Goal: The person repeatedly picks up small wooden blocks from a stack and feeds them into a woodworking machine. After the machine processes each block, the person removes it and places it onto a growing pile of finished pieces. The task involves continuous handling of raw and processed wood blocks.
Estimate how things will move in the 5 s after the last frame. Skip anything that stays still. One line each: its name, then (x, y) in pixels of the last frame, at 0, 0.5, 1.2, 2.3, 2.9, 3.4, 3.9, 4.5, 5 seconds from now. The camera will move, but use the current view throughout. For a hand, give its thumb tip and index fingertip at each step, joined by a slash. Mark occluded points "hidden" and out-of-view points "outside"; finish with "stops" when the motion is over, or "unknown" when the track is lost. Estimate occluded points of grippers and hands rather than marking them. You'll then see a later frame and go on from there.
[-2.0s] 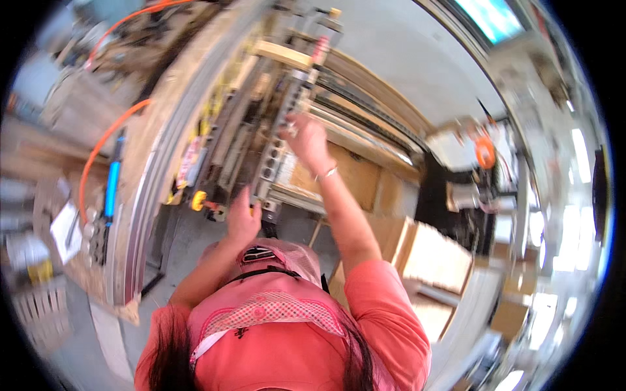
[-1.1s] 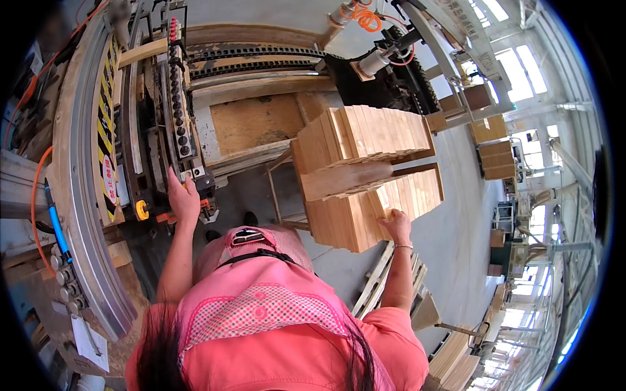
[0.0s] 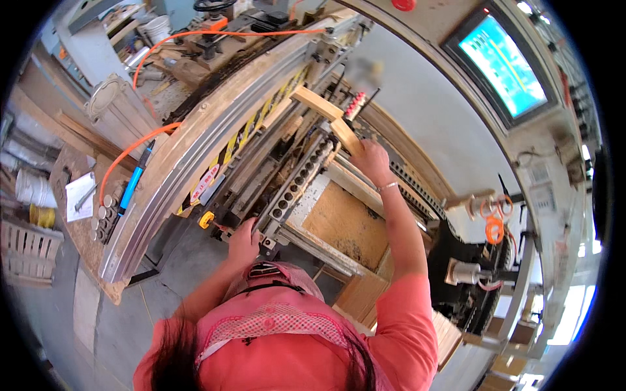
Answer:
small wooden block: (317, 103) (317, 103) (317, 103) (269, 203) (259, 224) (259, 224) (260, 222) (260, 221) (252, 223)
small wooden block: (347, 137) (314, 96) (318, 106) (323, 108) (312, 100) (314, 100) (309, 98) (310, 98) (315, 98)
left hand: (257, 233)/(254, 219) (257, 236)/(256, 222) (289, 168)/(287, 160) (280, 210)/(272, 193) (270, 237)/(261, 221) (273, 241)/(264, 223) (269, 241)/(259, 223) (270, 242)/(260, 223) (268, 233)/(258, 217)
right hand: (352, 158)/(362, 147) (323, 112)/(331, 103) (333, 126)/(339, 117) (334, 132)/(339, 122) (318, 113)/(329, 104) (318, 112)/(331, 107) (313, 109)/(324, 104) stops

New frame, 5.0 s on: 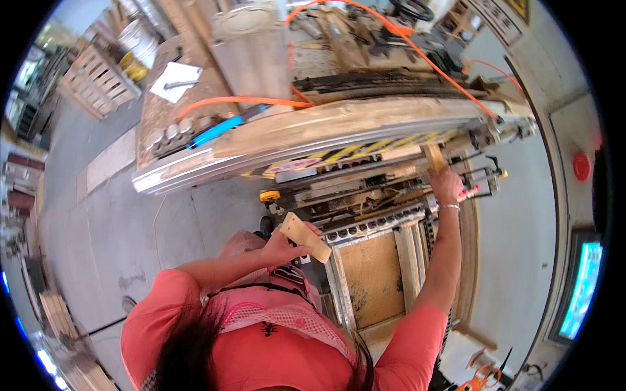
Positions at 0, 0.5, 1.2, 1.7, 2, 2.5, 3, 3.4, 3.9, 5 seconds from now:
small wooden block: (305, 238) (232, 210) (248, 137) (251, 139) (249, 140) hidden hidden hidden hidden hidden
left hand: (310, 250)/(313, 229) (225, 201)/(231, 197) (243, 136)/(246, 133) (245, 137)/(248, 138) (244, 133)/(246, 132) (263, 220)/(269, 216) (304, 240)/(313, 227) stops
right hand: (430, 169)/(442, 174) (435, 170)/(447, 172) (397, 272)/(409, 268) (382, 300)/(391, 300) (380, 300)/(392, 298) (422, 238)/(431, 236) (432, 178)/(446, 174) (430, 177)/(440, 176) (425, 180)/(435, 179) (420, 171)/(432, 172)

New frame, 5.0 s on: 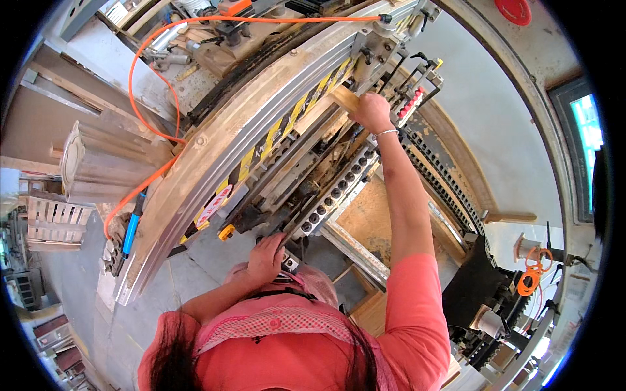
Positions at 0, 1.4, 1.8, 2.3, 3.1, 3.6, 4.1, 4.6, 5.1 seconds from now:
small wooden block: (348, 101) (346, 98) (364, 111) (364, 111) (364, 111) (364, 111) hidden hidden hidden
left hand: (283, 251)/(283, 235) (278, 247)/(279, 233) (283, 239)/(285, 221) (284, 228)/(291, 212) (283, 383)/(287, 380) outside outside (352, 380)/(353, 377) (358, 368)/(359, 363)
right hand: (352, 116)/(365, 109) (348, 112)/(357, 104) (359, 238)/(372, 234) outside outside outside outside outside (454, 374)/(456, 367)

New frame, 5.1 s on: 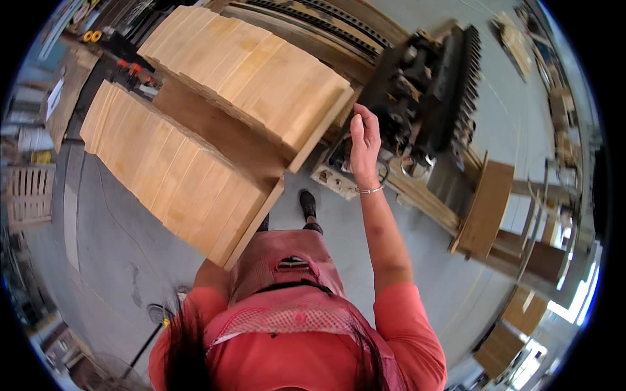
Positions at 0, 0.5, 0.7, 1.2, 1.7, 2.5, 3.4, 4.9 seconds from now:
wooden rack stacked with blocks: (220, 132) (224, 146) (225, 144) (231, 148) (241, 155) (239, 166) (249, 143) (241, 112)
left hand: (237, 210)/(242, 207) (258, 215)/(261, 212) (262, 216)/(265, 213) (271, 211)/(273, 209) (277, 203)/(278, 202) (271, 205)/(270, 203) (266, 215)/(264, 212) (140, 118)/(150, 125)
right hand: (355, 119)/(357, 111) (358, 89)/(349, 84) (363, 89)/(352, 83) (366, 81)/(350, 69) (369, 81)/(351, 67) (360, 75)/(340, 62) (370, 79)/(354, 66) (189, 204)/(191, 203)

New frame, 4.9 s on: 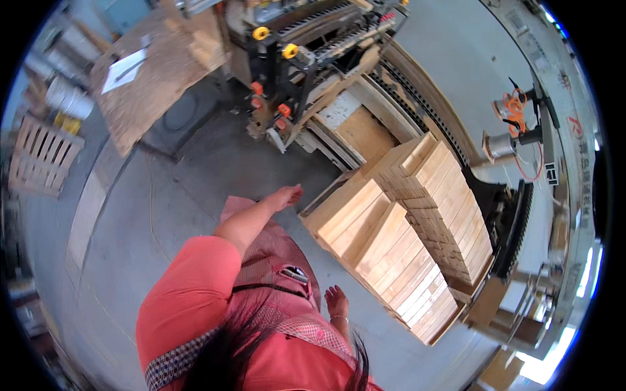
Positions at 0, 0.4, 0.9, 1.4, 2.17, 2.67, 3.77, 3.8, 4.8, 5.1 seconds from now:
small wooden block: (379, 238) (379, 238) (379, 238) (379, 238) (379, 238) (379, 238) (379, 238) (378, 239) (374, 268) (396, 270)
wooden rack stacked with blocks: (411, 230) (401, 238) (399, 236) (396, 232) (391, 224) (394, 223) (411, 210) stops
left hand: (299, 185)/(303, 193) (327, 208)/(329, 221) (327, 211)/(333, 219) (325, 211)/(332, 220) (323, 208)/(330, 216) (321, 215)/(327, 218) (273, 102)/(279, 104) (274, 96)/(279, 97) (317, 44)/(322, 44) (321, 48)/(326, 49)
right hand: (337, 288)/(333, 285) (297, 311)/(293, 307) (292, 307)/(287, 303) (290, 310)/(285, 307) (295, 310)/(291, 307) (297, 309)/(293, 307) (347, 92)/(348, 90) (347, 85)/(349, 83) (353, 279)/(377, 283) (375, 284)/(390, 286)

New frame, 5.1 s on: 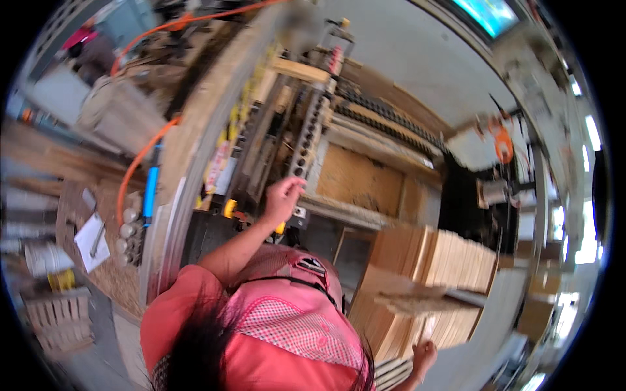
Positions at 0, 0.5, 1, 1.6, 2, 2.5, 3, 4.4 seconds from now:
small wooden block: (301, 70) (301, 70) (301, 70) (298, 162) (289, 178) (289, 185) (279, 194) (281, 201)
small wooden block: (426, 332) (354, 114) (296, 71) (313, 155) (307, 170) (320, 131) (300, 71) (291, 72)
left hand: (299, 186)/(304, 183) (301, 187)/(306, 184) (303, 192)/(306, 188) (313, 164)/(307, 148) (311, 178)/(307, 165) (299, 179)/(293, 173) (274, 189)/(279, 192) (275, 206)/(278, 204)
right hand: (415, 346)/(425, 342) (370, 134)/(373, 121) (309, 83)/(314, 75) (329, 176)/(329, 160) (323, 196)/(325, 180) (338, 153)/(336, 142) (316, 83)/(321, 74) (300, 82)/(307, 74)

